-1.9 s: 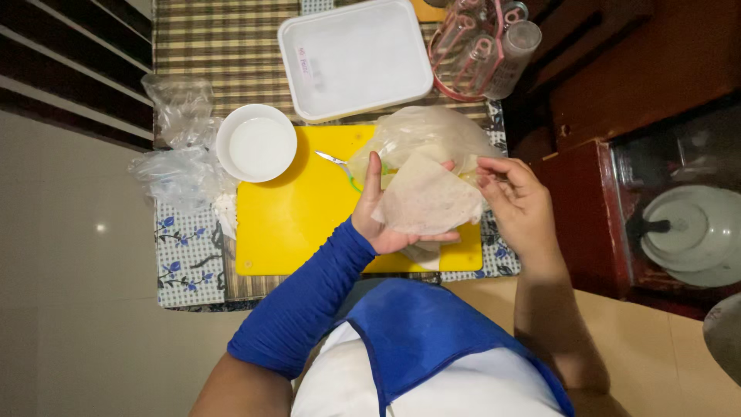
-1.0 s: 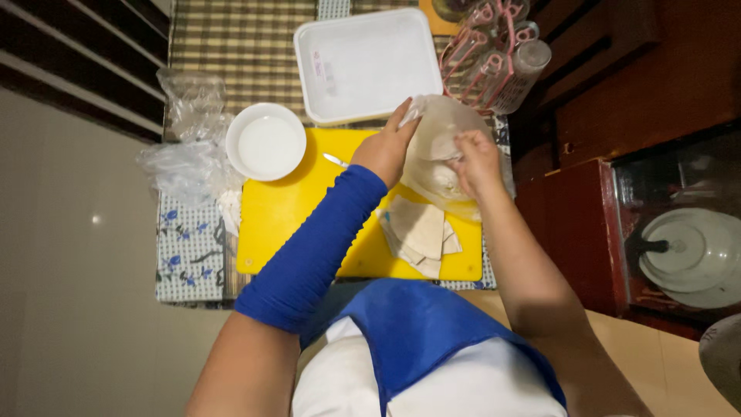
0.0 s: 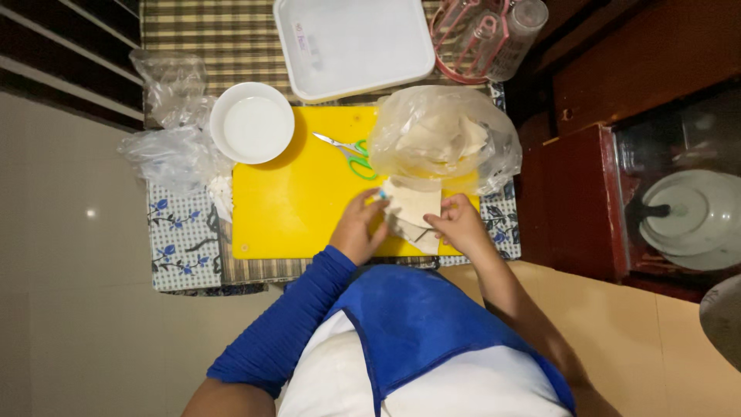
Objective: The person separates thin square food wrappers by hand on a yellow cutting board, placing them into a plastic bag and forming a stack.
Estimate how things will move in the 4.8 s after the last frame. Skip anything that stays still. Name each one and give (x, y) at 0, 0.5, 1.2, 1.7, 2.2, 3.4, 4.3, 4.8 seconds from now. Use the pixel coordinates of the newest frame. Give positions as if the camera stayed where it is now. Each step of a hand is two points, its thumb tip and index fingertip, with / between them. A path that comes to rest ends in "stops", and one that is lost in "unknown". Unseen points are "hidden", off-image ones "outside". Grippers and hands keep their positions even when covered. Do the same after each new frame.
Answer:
wedge-shaped stack of wrappers: (412, 203) (376, 189) (257, 181) (251, 182) (258, 181) (197, 198) (173, 217) (140, 229)
blue tape strip: (382, 195) (399, 214) (303, 203) (298, 205) (306, 203) (260, 206) (224, 226) (190, 230)
left hand: (387, 224)/(387, 200) (360, 192)/(368, 180) (256, 193)/(264, 172) (255, 193)/(261, 165) (258, 195)/(267, 165) (199, 226)/(191, 200) (178, 232)/(175, 212) (134, 243)/(77, 216)
right hand: (425, 217)/(442, 205) (421, 193)/(425, 179) (329, 224)/(323, 217) (318, 229)/(309, 223) (338, 217)/(335, 213) (277, 220)/(285, 218) (263, 228)/(257, 222) (246, 227)/(237, 227)

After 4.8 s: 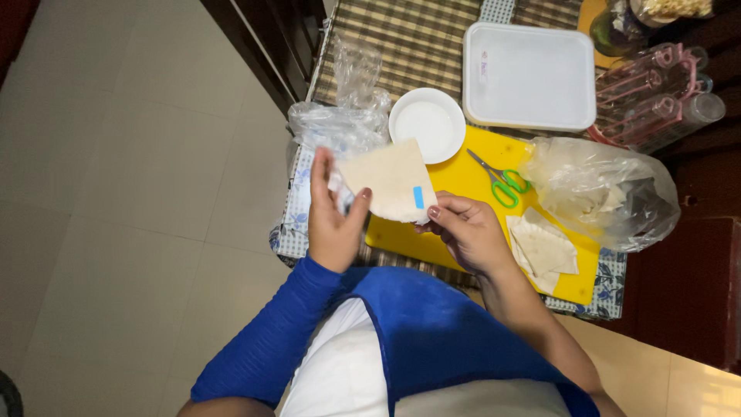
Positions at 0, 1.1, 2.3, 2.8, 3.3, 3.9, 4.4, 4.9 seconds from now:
wedge-shaped stack of wrappers: (391, 182) (442, 182) (471, 169) (484, 165) (482, 164) (473, 174) (421, 163) (316, 154)
blue tape strip: (418, 197) (431, 202) (442, 207) (440, 200) (388, 173) (343, 143) (334, 134) (334, 134)
left hand: (365, 192)/(330, 152) (420, 218)/(421, 207) (445, 221)/(440, 199) (435, 205)/(432, 200) (376, 176)/(380, 173) (343, 143)/(342, 133) (402, 188)/(410, 181) (348, 181)/(337, 154)
right hand: (433, 210)/(421, 207) (436, 225)/(436, 215) (455, 215)/(449, 227) (465, 213)/(450, 224) (484, 205)/(471, 208) (478, 211)/(467, 217) (446, 207)/(437, 204) (378, 142)/(378, 126)

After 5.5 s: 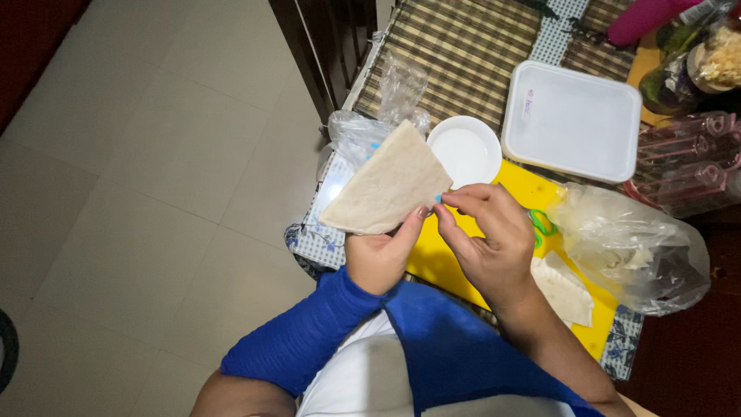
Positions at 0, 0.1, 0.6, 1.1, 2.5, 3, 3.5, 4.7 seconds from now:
wedge-shaped stack of wrappers: (390, 185) (392, 187) (394, 191) (397, 188) (412, 210) (391, 182) (332, 166) (441, 176)
left hand: (420, 215)/(422, 199) (423, 218)/(424, 199) (425, 224)/(427, 208) (427, 225)/(429, 205) (436, 230)/(436, 208) (421, 218)/(423, 201) (363, 193)/(357, 171) (424, 220)/(423, 209)
right hand: (440, 208)/(449, 196) (442, 209)/(449, 199) (447, 210)/(453, 204) (450, 216)/(456, 208) (454, 212)/(462, 210) (456, 207)/(457, 202) (429, 169)/(423, 163) (441, 224)/(437, 216)

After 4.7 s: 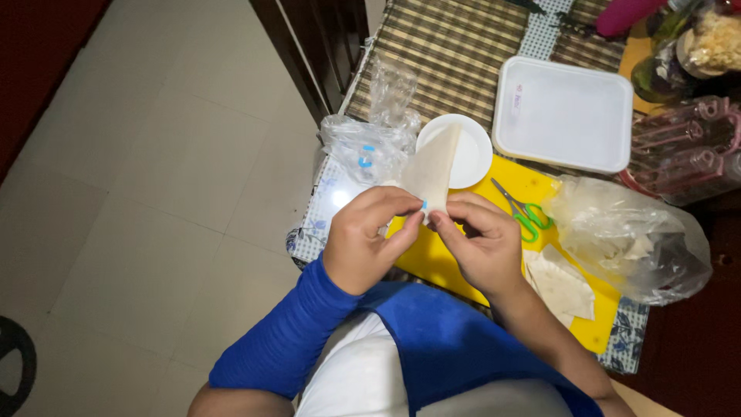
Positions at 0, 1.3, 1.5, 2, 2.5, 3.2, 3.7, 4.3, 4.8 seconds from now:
wedge-shaped stack of wrappers: (432, 171) (454, 187) (466, 191) (481, 228) (514, 251) (568, 224) (583, 219) (567, 214) (532, 220)
left hand: (416, 216)/(416, 205) (426, 216)/(437, 218) (403, 195)/(411, 193) (369, 140)/(369, 143) (504, 229)/(516, 210) (560, 262)/(568, 234) (567, 257)/(572, 244) (554, 246)/(551, 237) (532, 209)/(543, 199)
right hand: (435, 220)/(431, 212) (453, 234)/(456, 226) (471, 218)/(472, 215) (512, 248)/(508, 245) (571, 261)/(561, 248) (560, 263)/(570, 235) (564, 267)/(584, 237) (574, 252)/(581, 242) (554, 247)/(552, 237)

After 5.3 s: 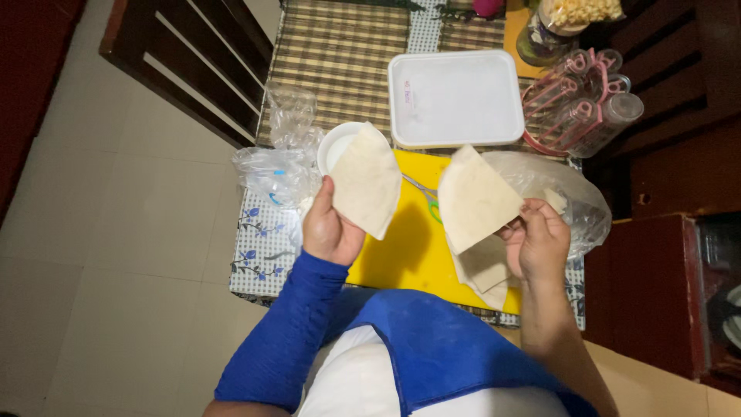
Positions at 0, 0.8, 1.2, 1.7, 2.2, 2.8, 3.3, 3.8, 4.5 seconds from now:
wedge-shaped stack of wrappers: (365, 181) (397, 210) (412, 219) (439, 205) (428, 208) (442, 213) (449, 208) (456, 190) (465, 200)
wedge-shaped wrapper layers: (475, 199) (423, 254) stops
single translucent wrapper sheet: hidden hidden hidden hidden hidden hidden (421, 212) (394, 194) (375, 239)
left hand: (326, 176)/(357, 158) (351, 190)/(388, 181) (370, 194)/(386, 177) (429, 229)/(426, 222) (415, 214)/(414, 213) (423, 220)/(423, 206) (404, 197)/(413, 199) (363, 192)/(378, 187) (352, 221)/(353, 229)
right hand: (525, 203)/(520, 200) (453, 220)/(441, 212) (452, 216)/(445, 215) (440, 227)/(437, 225) (453, 214)/(446, 209) (447, 211)/(451, 197) (455, 200)/(449, 195) (482, 197)/(474, 185) (491, 193)/(489, 180)

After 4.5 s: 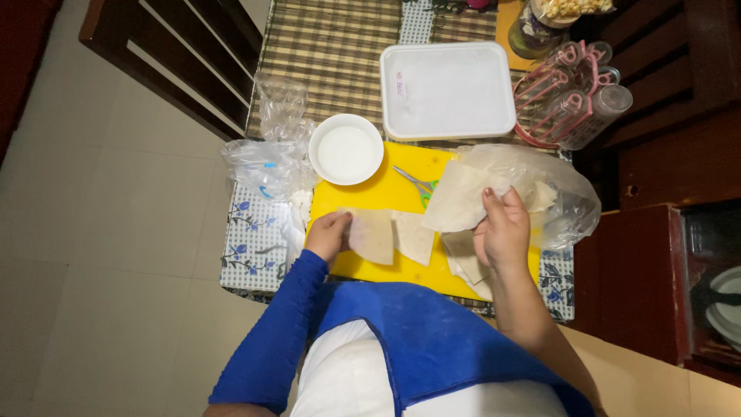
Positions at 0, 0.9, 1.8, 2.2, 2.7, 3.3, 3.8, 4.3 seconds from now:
wedge-shaped stack of wrappers: (461, 197) (432, 214) (459, 222) (468, 200) (466, 201) (428, 203) (423, 203) (433, 212)
single translucent wrapper sheet: (370, 235) (344, 231) stops
left hand: (347, 216)/(348, 224) (419, 218)/(424, 212) (413, 217)/(426, 208) (426, 239)/(438, 228) (427, 236)/(435, 230) stops
right hand: (487, 191)/(485, 178) (443, 231)/(442, 207) (486, 209)/(493, 194) (500, 196)/(505, 180) (499, 200)/(504, 182) (446, 239)/(446, 226) (446, 237)/(442, 219) (450, 220)/(449, 219)

